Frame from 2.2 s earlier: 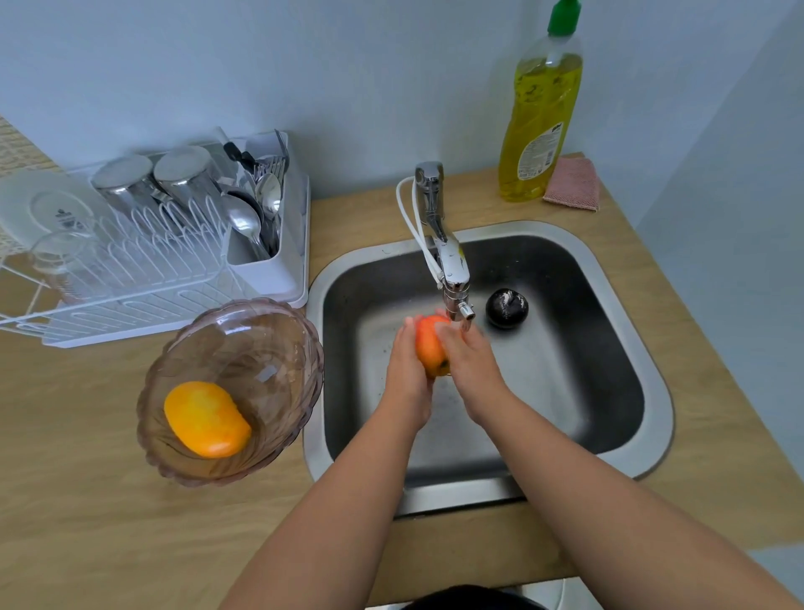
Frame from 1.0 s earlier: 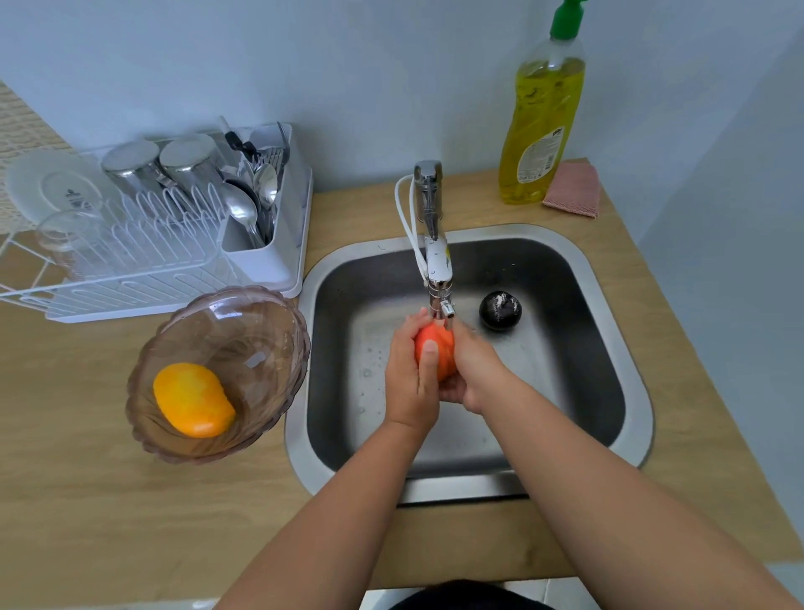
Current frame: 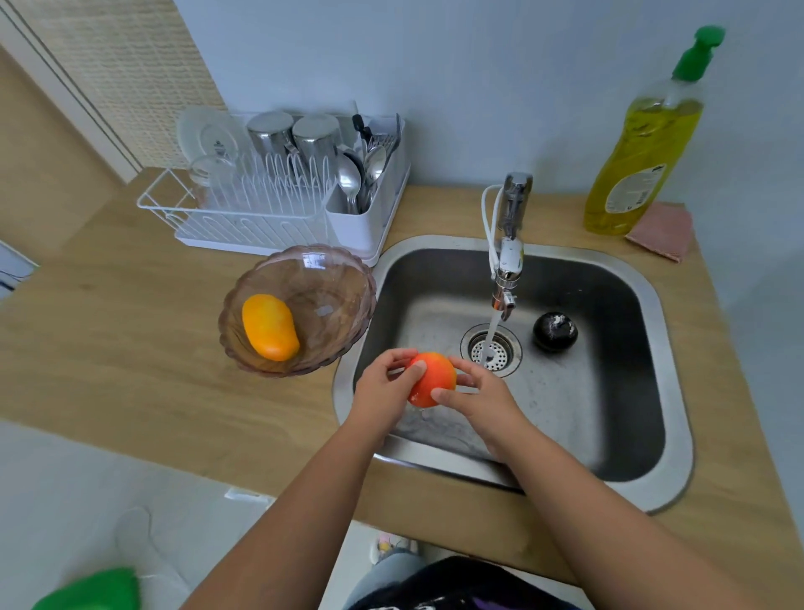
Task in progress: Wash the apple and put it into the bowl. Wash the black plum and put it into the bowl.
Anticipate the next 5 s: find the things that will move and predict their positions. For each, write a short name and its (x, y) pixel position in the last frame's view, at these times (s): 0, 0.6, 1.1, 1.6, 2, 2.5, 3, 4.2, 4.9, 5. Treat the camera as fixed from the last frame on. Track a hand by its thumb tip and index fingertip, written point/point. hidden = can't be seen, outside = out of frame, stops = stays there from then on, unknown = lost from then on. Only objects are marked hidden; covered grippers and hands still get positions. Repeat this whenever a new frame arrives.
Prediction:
red-yellow apple: (431, 379) (360, 294) (328, 322) (327, 325) (320, 325) stops
black plum: (554, 332) (554, 332) (554, 332) (554, 332) (554, 332) (554, 332) (561, 330) (484, 337) stops
left hand: (422, 363)/(419, 350) (346, 299)/(334, 269) (304, 315)/(317, 287) (303, 318)/(315, 291) (375, 299)/(396, 287) (534, 369)/(540, 365) (552, 306)/(555, 301) (487, 320)/(486, 316) (471, 310)/(485, 309) (468, 310)/(489, 316)
right hand: (429, 398)/(444, 360) (365, 315)/(369, 265) (311, 332)/(333, 293) (308, 334)/(330, 293) (414, 333)/(414, 323) (579, 368)/(572, 354) (582, 332)/(584, 323) (495, 322)/(489, 313) (470, 326)/(477, 315) (469, 338)/(480, 318)

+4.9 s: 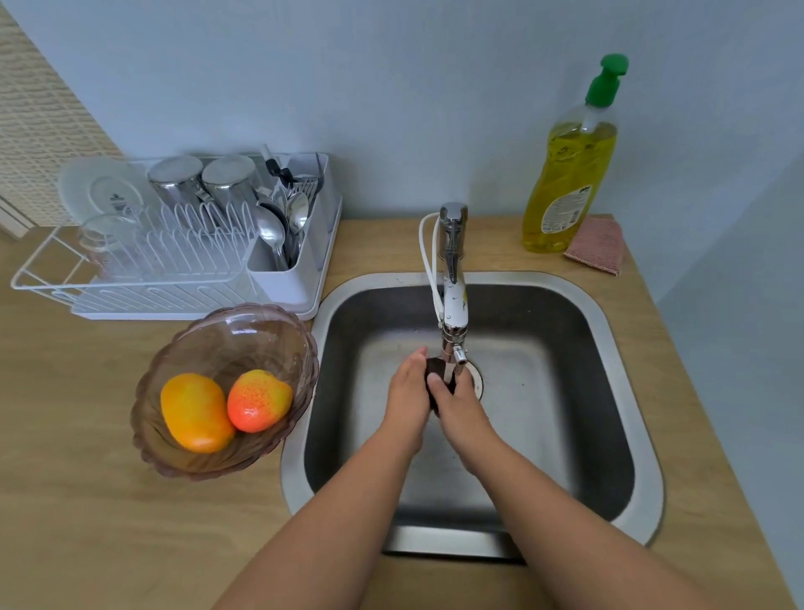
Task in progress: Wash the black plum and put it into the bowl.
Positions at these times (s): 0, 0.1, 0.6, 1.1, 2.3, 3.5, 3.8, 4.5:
black plum: (438, 381) (434, 383) (437, 387) (432, 379) (433, 383) (426, 392) (424, 389) (391, 436)
left hand: (423, 356)/(437, 350) (420, 354)/(443, 357) (437, 375)/(438, 350) (432, 362)/(435, 356) (416, 356)/(441, 363) (431, 386)/(424, 358) (407, 361)/(421, 358) (395, 407)/(374, 412)
right hand: (424, 375)/(430, 359) (425, 388)/(433, 361) (441, 361)/(428, 367) (441, 357)/(431, 356) (424, 375)/(422, 353) (440, 356)/(418, 373) (418, 410)/(421, 360) (414, 428)/(409, 427)

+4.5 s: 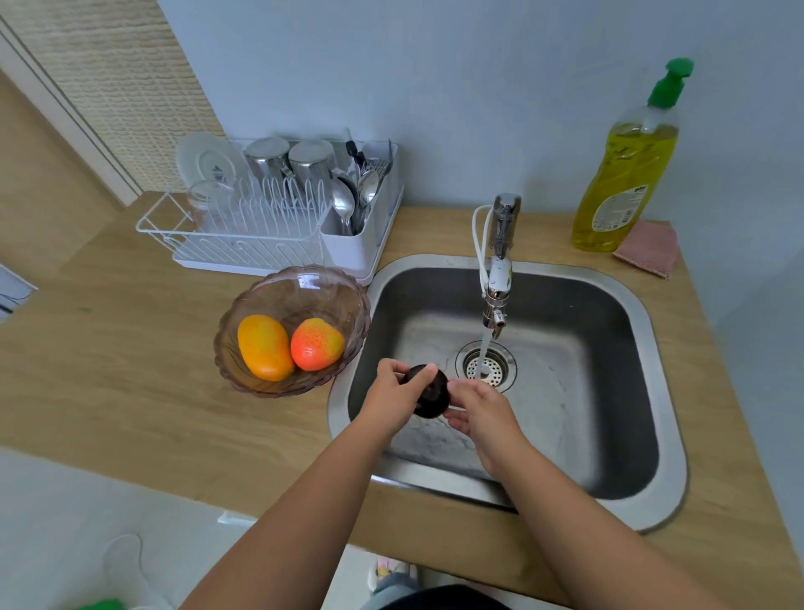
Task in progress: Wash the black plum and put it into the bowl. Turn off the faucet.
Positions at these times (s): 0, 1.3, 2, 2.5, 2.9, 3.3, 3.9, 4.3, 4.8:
black plum: (427, 391) (298, 294) (299, 308) (303, 297) stops
left hand: (434, 364)/(414, 369) (289, 300)/(298, 271) (290, 307)/(292, 277) (314, 273)/(320, 256) (452, 266)/(464, 249) (516, 260)/(524, 242) (506, 269)/(514, 248) stops
right hand: (449, 387)/(444, 386) (299, 285)/(311, 279) (302, 299)/(316, 297) (356, 287)/(356, 280) (499, 251)/(494, 229) (547, 210)/(542, 193) (505, 210)/(496, 198) (509, 217)/(502, 191) (512, 232)/(497, 208)

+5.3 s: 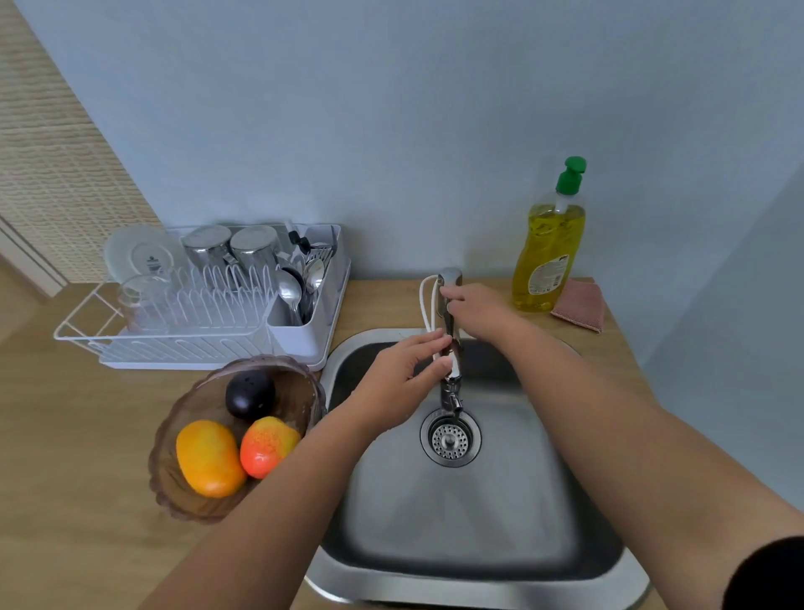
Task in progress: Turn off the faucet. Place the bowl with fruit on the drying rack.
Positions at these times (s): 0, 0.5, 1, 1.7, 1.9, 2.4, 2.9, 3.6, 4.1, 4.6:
red-yellow apple: (269, 448) (269, 448) (269, 448) (269, 448) (268, 446) (273, 439) (278, 439) (254, 428) (199, 329) (209, 278)
black plum: (251, 394) (251, 394) (251, 394) (251, 394) (251, 394) (251, 394) (251, 394) (217, 380) (163, 293) (175, 251)
brown glass bowl: (236, 436) (236, 436) (236, 436) (236, 436) (236, 436) (236, 436) (251, 433) (217, 428) (160, 330) (177, 278)
yellow-orange mango: (210, 458) (210, 458) (210, 458) (210, 458) (207, 454) (219, 440) (219, 443) (184, 437) (126, 343) (147, 292)
left hand: (446, 358)/(450, 334) (298, 376)/(296, 346) (184, 441)/(179, 419) (184, 429)/(180, 423) (209, 483)/(203, 424) (219, 472)/(206, 406) (173, 420)/(181, 397) (123, 416)/(139, 388) (60, 306)/(83, 304) (88, 259)/(115, 267)
right hand: (456, 302)/(440, 293) (345, 336)/(335, 328) (325, 410)/(332, 388) (306, 418)/(325, 382) (261, 456)/(272, 411) (256, 456)/(267, 404) (325, 408)/(338, 387) (300, 394)/(301, 367) (231, 298)/(267, 271) (234, 254)/(256, 237)

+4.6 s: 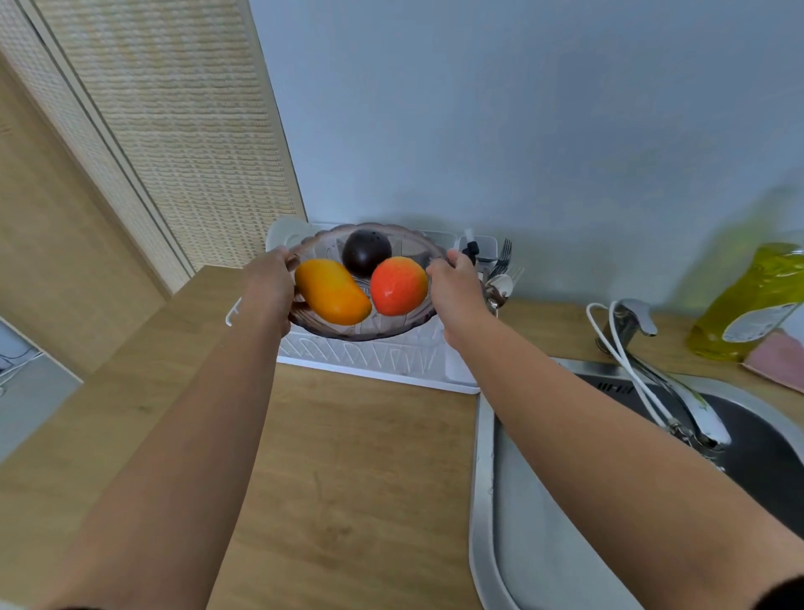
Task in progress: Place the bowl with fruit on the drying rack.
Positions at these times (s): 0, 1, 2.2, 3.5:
yellow-orange mango: (332, 292) (337, 298) (340, 298) (350, 303)
left hand: (285, 253)/(297, 262) (300, 256)/(316, 268) (300, 294)/(306, 277) (306, 312)/(286, 290)
right hand: (438, 265)/(449, 246) (419, 280)/(440, 263) (433, 305)/(441, 267) (442, 293)/(448, 261)

